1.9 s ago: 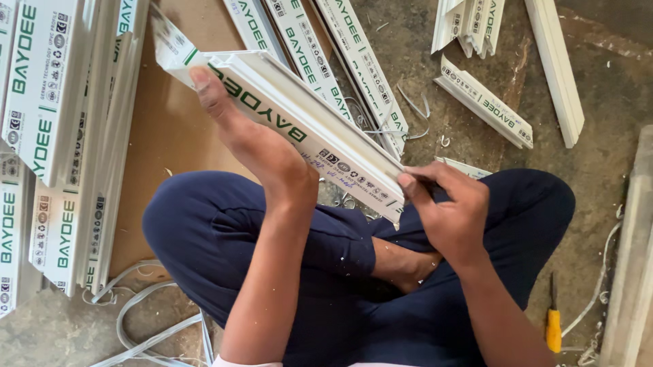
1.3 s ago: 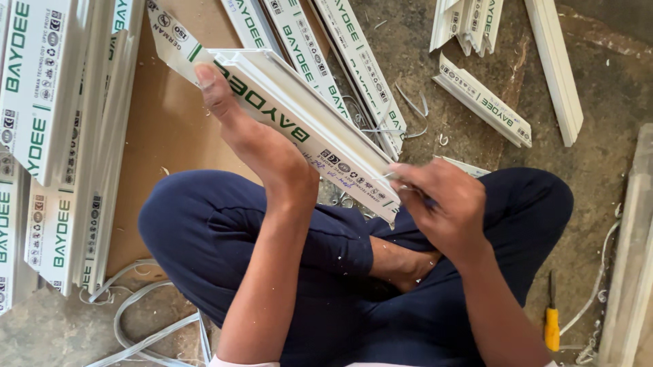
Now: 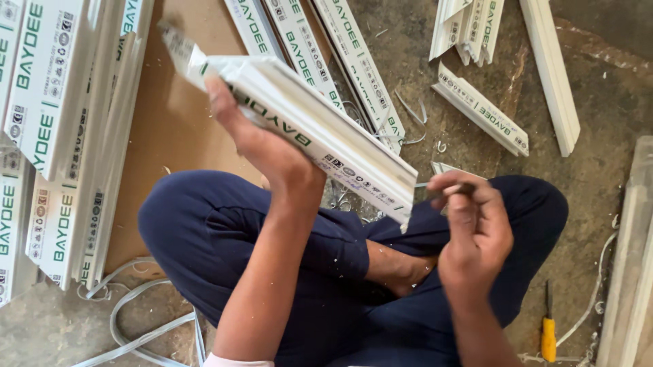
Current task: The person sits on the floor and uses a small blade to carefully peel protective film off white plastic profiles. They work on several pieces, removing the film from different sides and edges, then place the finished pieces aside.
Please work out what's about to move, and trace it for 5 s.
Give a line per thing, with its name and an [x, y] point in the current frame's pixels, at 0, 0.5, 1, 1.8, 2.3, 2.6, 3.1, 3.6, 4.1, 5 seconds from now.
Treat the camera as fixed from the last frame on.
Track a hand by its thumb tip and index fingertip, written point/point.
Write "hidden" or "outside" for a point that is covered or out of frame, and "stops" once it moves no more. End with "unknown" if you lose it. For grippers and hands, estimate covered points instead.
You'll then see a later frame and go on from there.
white plastic profile with printed film: [311, 135] [401, 242] [426, 290] [411, 286] [408, 286] [407, 288] [403, 289] [406, 282] [403, 278] [402, 271]
small dark metal blade: [459, 192] [569, 160] [497, 205] [417, 254] [412, 252] [411, 253] [408, 263] [408, 270] [406, 284] [406, 293]
left hand: [209, 99]/[257, 68] [283, 294]/[342, 243] [415, 258]/[442, 274] [409, 275]/[422, 274] [406, 279]/[419, 278] [404, 277]/[418, 279] [406, 281]/[418, 285] [408, 273]/[424, 275] [403, 264]/[423, 284] [402, 256]/[422, 280]
right hand: [454, 195]/[448, 191] [553, 175]/[537, 174] [462, 230]/[462, 221] [423, 264]/[428, 252] [424, 268]/[425, 254] [423, 271]/[421, 254] [421, 280]/[419, 264] [422, 289]/[418, 267] [420, 303]/[416, 281] [420, 313]/[415, 292]

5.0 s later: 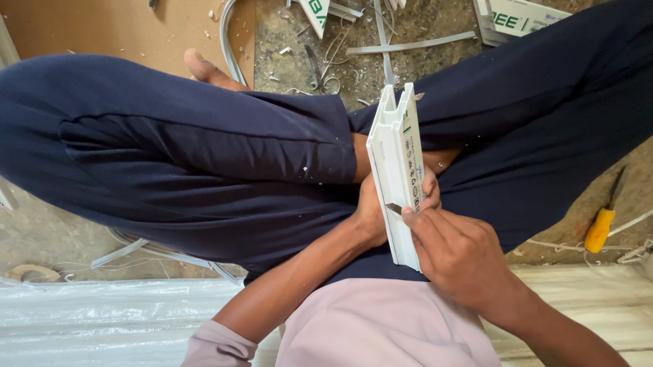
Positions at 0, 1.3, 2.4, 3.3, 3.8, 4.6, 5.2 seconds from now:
white plastic profile with printed film: [398, 178] [396, 168] [409, 141] hidden [292, 113] [254, 54] [225, 38]
small dark metal blade: [396, 209] [401, 210] [413, 199] hidden hidden [345, 153] [332, 153]
left hand: [401, 158]/[425, 190] [389, 150]/[428, 182] [401, 118]/[451, 157] unknown
right hand: [412, 234]/[408, 210] [409, 222]/[421, 213] [430, 213]/[428, 197] [314, 1]/outside outside [377, 162]/[398, 168] [374, 157]/[372, 169]

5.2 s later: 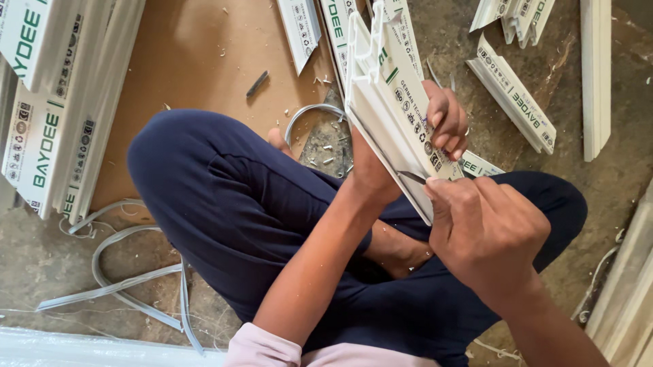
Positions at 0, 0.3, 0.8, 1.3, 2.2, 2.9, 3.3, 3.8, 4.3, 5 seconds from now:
white plastic profile with printed film: [396, 117] [398, 118] [395, 115] [387, 107] [375, 93] [382, 92] [382, 96] [376, 104] [381, 106] [384, 109]
small dark metal blade: [413, 177] [410, 175] [407, 170] [403, 161] [437, 174] [403, 154] [401, 152] [408, 164] [407, 156] [406, 168]
left hand: [375, 91]/[423, 132] [389, 93]/[426, 131] [383, 92]/[424, 127] [375, 77]/[416, 108] [345, 40]/[404, 66] [368, 57]/[413, 93] [368, 57]/[414, 97] [340, 57]/[403, 93] [371, 58]/[412, 96] [370, 57]/[412, 98]
right hand: [432, 183]/[440, 182] [437, 179]/[434, 185] [420, 168]/[430, 171] [417, 160]/[425, 164] [446, 169]/[456, 171] [414, 153]/[432, 156] [419, 154]/[437, 170] [430, 164]/[441, 184] [425, 153]/[433, 164] [422, 167]/[435, 176]

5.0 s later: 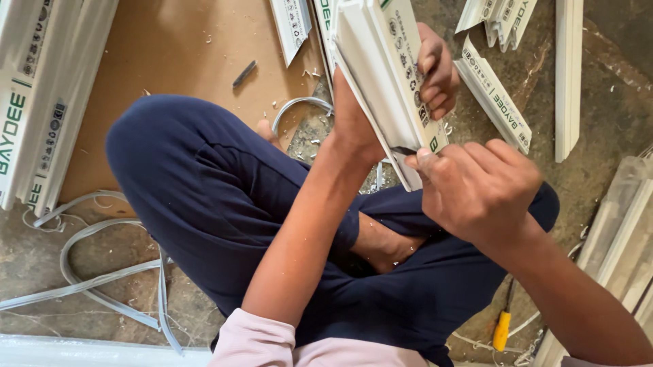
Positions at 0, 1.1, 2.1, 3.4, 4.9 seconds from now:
white plastic profile with printed film: [386, 90] [381, 87] [348, 70] [382, 129] [409, 140]
small dark metal blade: [404, 152] [412, 175] [439, 150] [404, 175] [307, 215]
left hand: [375, 33]/[414, 79] [336, 27]/[401, 63] [303, 31]/[365, 57] [293, 29]/[382, 113] [331, 89]/[387, 155]
right hand: [420, 151]/[433, 161] [432, 179]/[431, 186] [427, 159]/[449, 139] [398, 174]/[416, 165] [331, 224]/[310, 233]

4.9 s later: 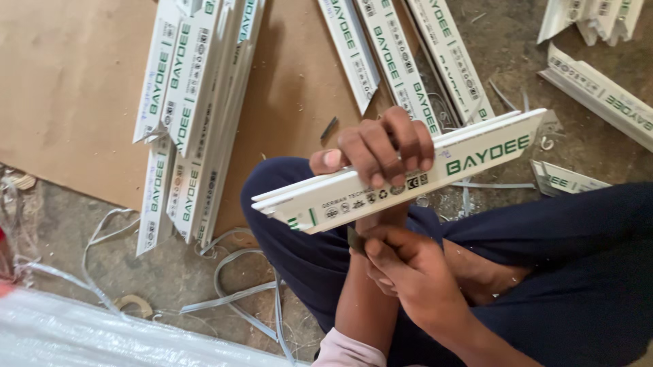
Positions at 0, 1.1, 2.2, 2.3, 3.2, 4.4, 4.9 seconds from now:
white plastic profile with printed film: [398, 178] [405, 174] [386, 154] [386, 152] [399, 158] [401, 158] [395, 155]
small dark metal blade: [356, 240] [482, 211] [434, 197] [436, 197] [423, 196] [430, 202] hidden
left hand: [334, 152]/[379, 191] [352, 110]/[377, 163] [379, 99]/[405, 151] [381, 98]/[405, 150] [400, 100]/[412, 150] [398, 99]/[409, 148] [380, 95]/[394, 147]
right hand: [374, 247]/[360, 255] [481, 222]/[496, 202] [431, 206]/[405, 187] [431, 204]/[408, 185] [457, 218]/[440, 199] [466, 218]/[446, 203] [481, 234]/[464, 220]

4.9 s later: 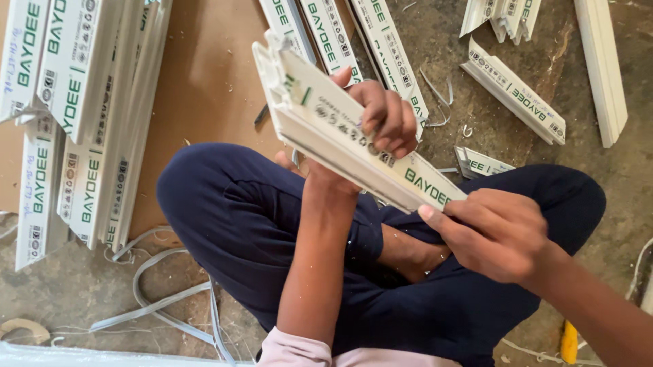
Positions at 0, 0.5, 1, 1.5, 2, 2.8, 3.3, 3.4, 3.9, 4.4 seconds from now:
white plastic profile with printed film: [357, 138] [356, 139] [345, 143] [329, 145] [344, 177] [354, 184] [357, 182] [359, 184] [357, 182] [346, 176]
small dark metal blade: hidden hidden hidden [467, 211] [442, 207] [395, 218] [409, 204] [421, 199] [403, 212] [472, 223]
left hand: [340, 70]/[357, 129] [352, 76]/[368, 133] [333, 72]/[352, 134] [302, 64]/[322, 126] [271, 125]/[305, 185] [295, 143]/[339, 190] [306, 144]/[348, 194] [309, 144]/[349, 196] [309, 138]/[345, 189] [282, 120]/[306, 177]
right hand: [441, 217]/[427, 205] [424, 206]/[405, 191] [434, 225]/[414, 202] [474, 227]/[456, 206] [442, 221]/[445, 213] [400, 223]/[413, 221] [412, 211]/[426, 202] [419, 208]/[432, 199] [417, 224]/[426, 216] [473, 214]/[480, 211]

